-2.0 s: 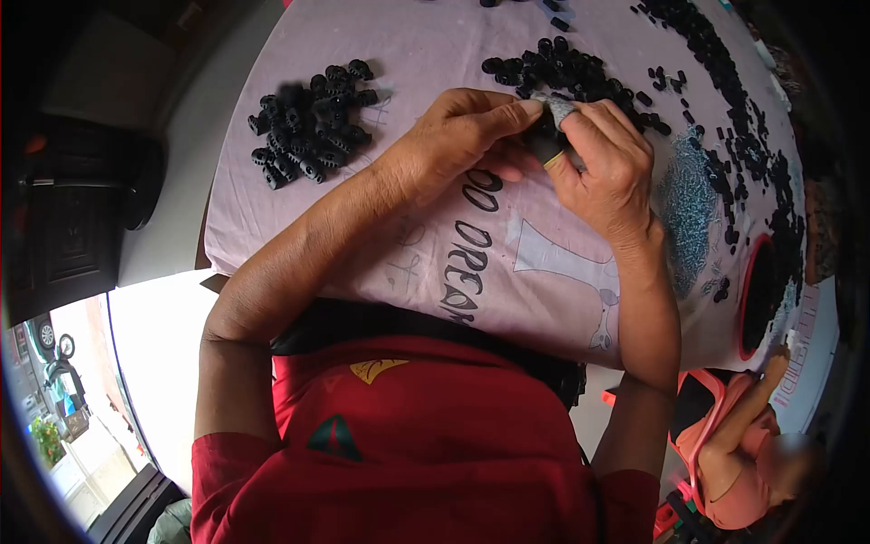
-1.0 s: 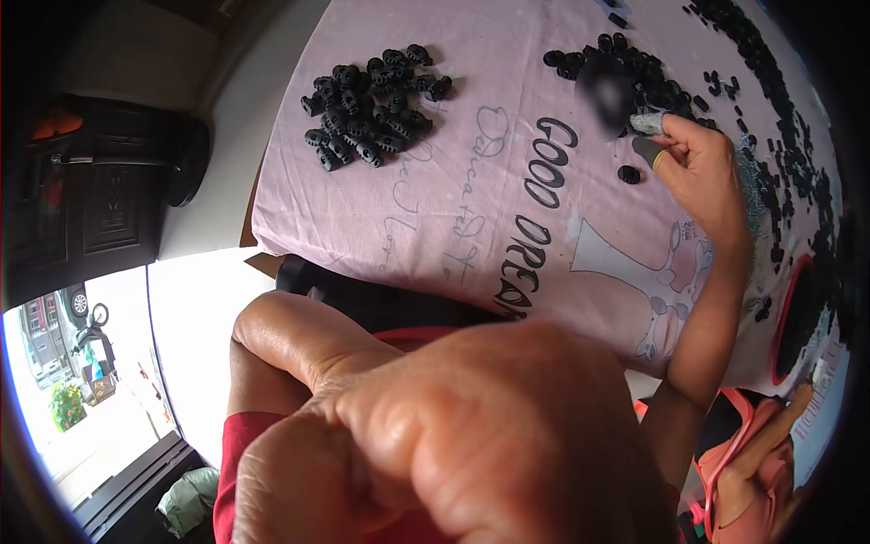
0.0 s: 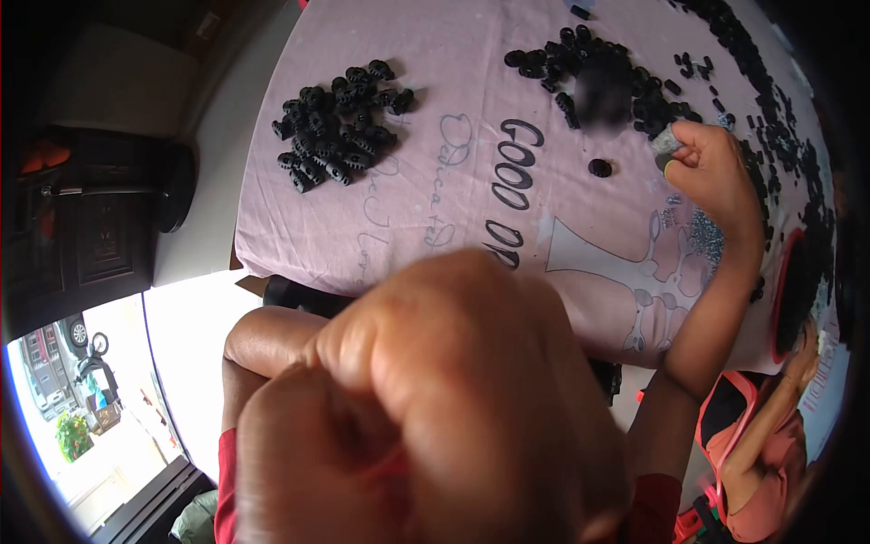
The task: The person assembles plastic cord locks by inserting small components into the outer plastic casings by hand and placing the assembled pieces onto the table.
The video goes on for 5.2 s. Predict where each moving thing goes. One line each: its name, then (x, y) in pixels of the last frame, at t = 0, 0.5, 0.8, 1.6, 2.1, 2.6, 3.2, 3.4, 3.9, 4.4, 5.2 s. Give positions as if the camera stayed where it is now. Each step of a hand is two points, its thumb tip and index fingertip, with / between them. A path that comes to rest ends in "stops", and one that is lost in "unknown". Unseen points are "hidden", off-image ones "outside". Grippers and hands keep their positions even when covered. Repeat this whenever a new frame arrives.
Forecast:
small metal spring: hidden hidden (620, 139) (625, 130) (616, 129) (611, 117) (605, 117) (607, 121) (592, 134) (591, 126) (590, 114)
left hand: (572, 497)/(560, 449) (631, 143)/(633, 164) (617, 145)/(621, 164) (608, 118)/(620, 125) (593, 115)/(608, 111) (591, 107)/(600, 108) (588, 105)/(597, 106) (591, 110)/(597, 110) (579, 108)/(588, 128) (577, 115)/(578, 117) (581, 110)/(583, 114)
right hand: (680, 165)/(689, 166) (655, 136)/(634, 104) (642, 149)/(634, 136) (647, 134)/(636, 92) (640, 135)/(628, 93) (637, 133)/(629, 93) (632, 132)/(619, 96) (631, 130)/(619, 98) (622, 145)/(612, 118) (680, 180)/(688, 180) (609, 136)/(618, 139)

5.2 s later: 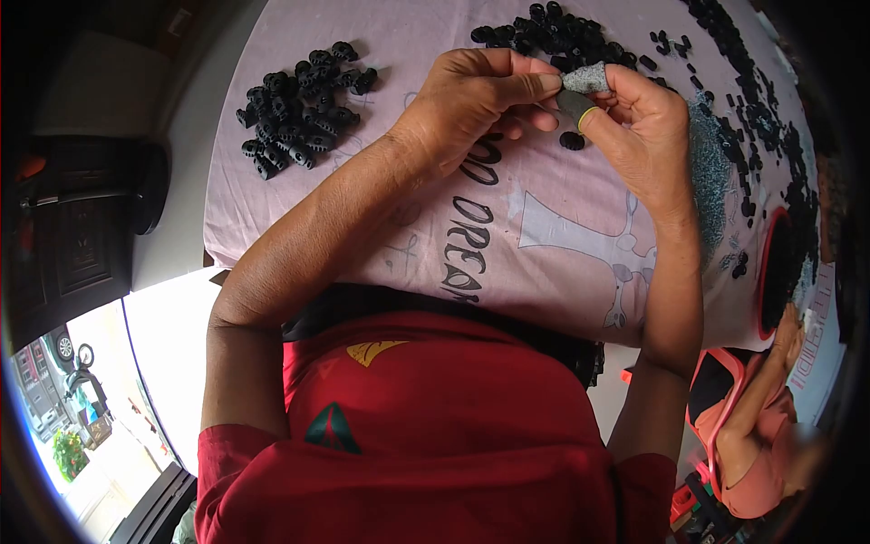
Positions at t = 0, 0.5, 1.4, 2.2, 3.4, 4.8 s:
black cord lock casing: hidden (512, 53) (544, 97) (548, 88) (525, 60) (545, 82)
small metal spring: (560, 84) (566, 88) (576, 94) (549, 86) (525, 54) hidden
left hand: (550, 80)/(554, 85) (506, 51)/(504, 47) (539, 109)/(544, 97) (548, 105)/(549, 87) (528, 73)/(528, 60) (541, 94)/(544, 81)
right hand: (582, 107)/(591, 109) (587, 143)/(607, 139) (601, 108)/(612, 102) (597, 92)/(588, 63) (566, 111)/(550, 91) (596, 83)/(577, 55)

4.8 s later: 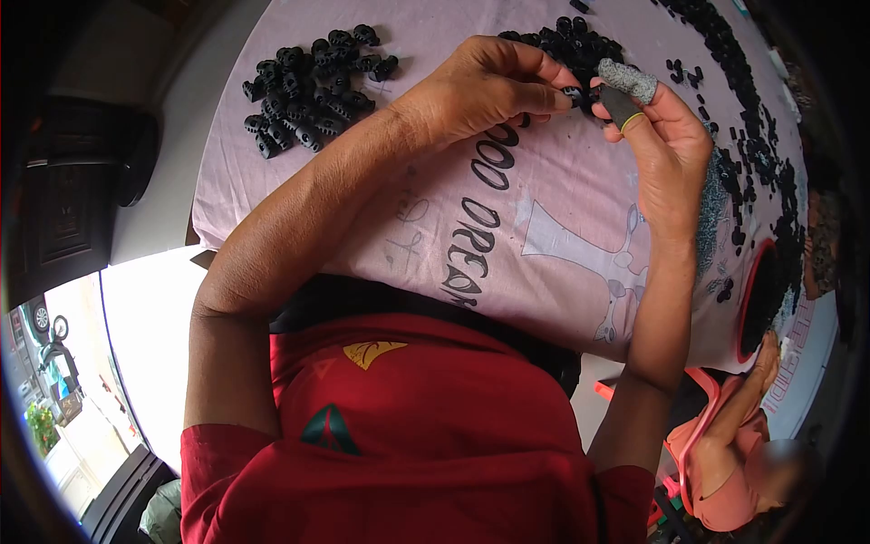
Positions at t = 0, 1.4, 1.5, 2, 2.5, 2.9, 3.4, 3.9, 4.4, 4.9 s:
small black plastic plunger: (595, 92) (601, 94) (599, 94) (586, 101) (581, 104) (584, 97) hidden hidden hidden hidden
left hand: (566, 108)/(568, 95) (571, 95)/(583, 91) (572, 96)/(583, 93) (577, 106)/(574, 103) (573, 111)/(570, 105) (583, 108)/(578, 105) (577, 99)/(577, 103) (573, 111)/(576, 115) stops
right hand: (620, 105)/(607, 75) (619, 112)/(614, 77) (618, 111)/(613, 78) (602, 121)/(594, 82) (598, 121)/(588, 90) (602, 113)/(597, 77) (574, 126)/(591, 85) (575, 127)/(590, 95) (582, 131)/(590, 106) (578, 126)/(586, 109)

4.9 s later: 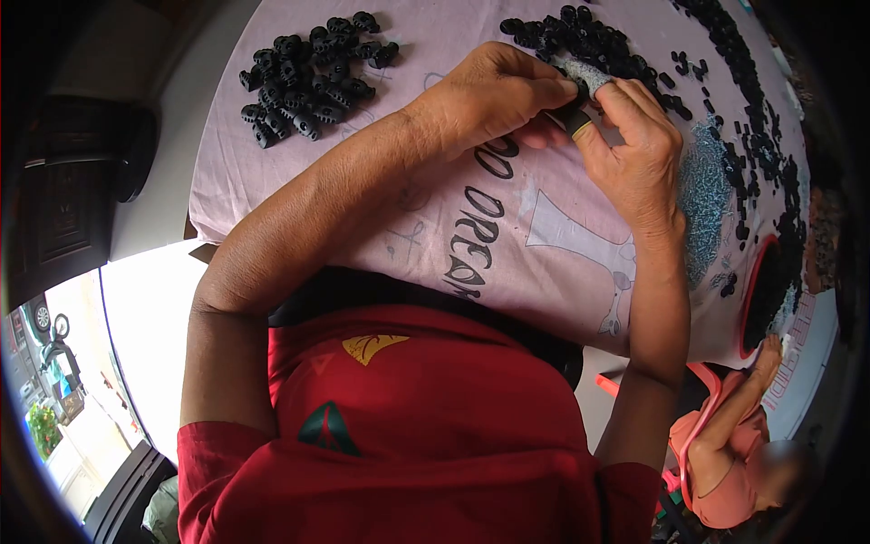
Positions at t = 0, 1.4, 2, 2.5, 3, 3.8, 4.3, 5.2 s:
black cord lock casing: (576, 91) hidden (368, 105) stops
black cord lock casing: hidden hidden hidden hidden (617, 90) (617, 90) (637, 160) (606, 165)
left hand: (573, 88)/(576, 106) (507, 97)/(529, 75) (522, 70)/(540, 56) (410, 113)/(433, 67) (523, 122)/(541, 81) (506, 103)/(520, 79) (511, 112)/(521, 91) (509, 109)/(521, 89)

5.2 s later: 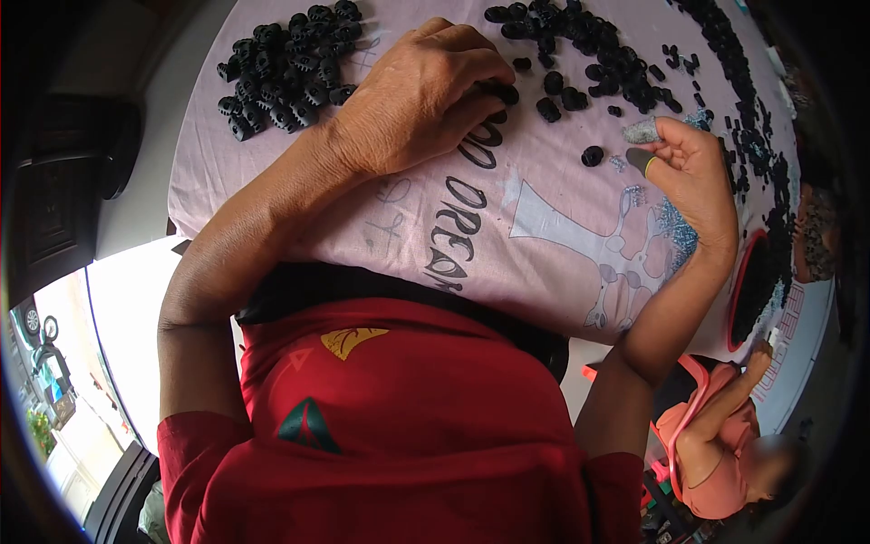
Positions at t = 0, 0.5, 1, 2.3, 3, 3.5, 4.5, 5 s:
black cord lock casing: (503, 92) hidden hidden hidden (510, 98) (536, 112) (531, 96) (525, 95)
small metal spring: hidden (614, 140) (550, 131) (544, 107) (543, 112) (547, 110) hidden hidden
left hand: (493, 97)/(505, 77) (520, 113)/(533, 92) (554, 140)/(546, 151) (536, 94)/(536, 110) (499, 108)/(512, 87) (529, 112)/(535, 105) (528, 102)/(545, 99) (523, 102)/(536, 98)
right hand: (642, 160)/(654, 160) (632, 155)/(630, 147) (578, 166)/(568, 132) (574, 132)/(573, 111) (578, 129)/(582, 113) (580, 129)/(582, 109) (591, 105)/(590, 73) (593, 95)/(585, 64)

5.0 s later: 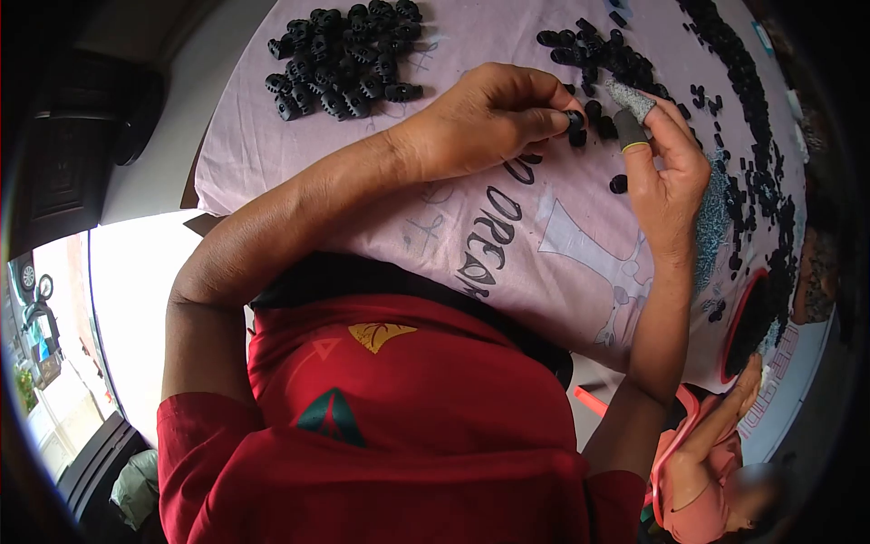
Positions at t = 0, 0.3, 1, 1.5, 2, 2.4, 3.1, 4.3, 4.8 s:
black cord lock casing: (572, 121) (572, 139) (574, 111) (576, 119) (578, 123) (579, 126) (572, 137) (577, 118) (584, 123)
small black plastic plunger: hidden hidden (588, 115) (585, 122) (596, 118) (592, 126) (581, 136) hidden hidden
left hand: (571, 127)/(581, 125) (561, 143)/(572, 131) (572, 114)/(574, 116) (574, 125)/(581, 124) (580, 128)/(585, 121) (579, 131)/(582, 128) (569, 141)/(570, 136) (573, 116)/(573, 117) (579, 122)/(576, 123)
right hand: (630, 129)/(628, 100) (592, 113)/(586, 88) (597, 134)/(593, 116) (595, 143)/(595, 121) (618, 141)/(609, 108) (616, 149)/(605, 118) (599, 152)/(589, 132) (584, 148)/(597, 127) (576, 152)/(597, 124)

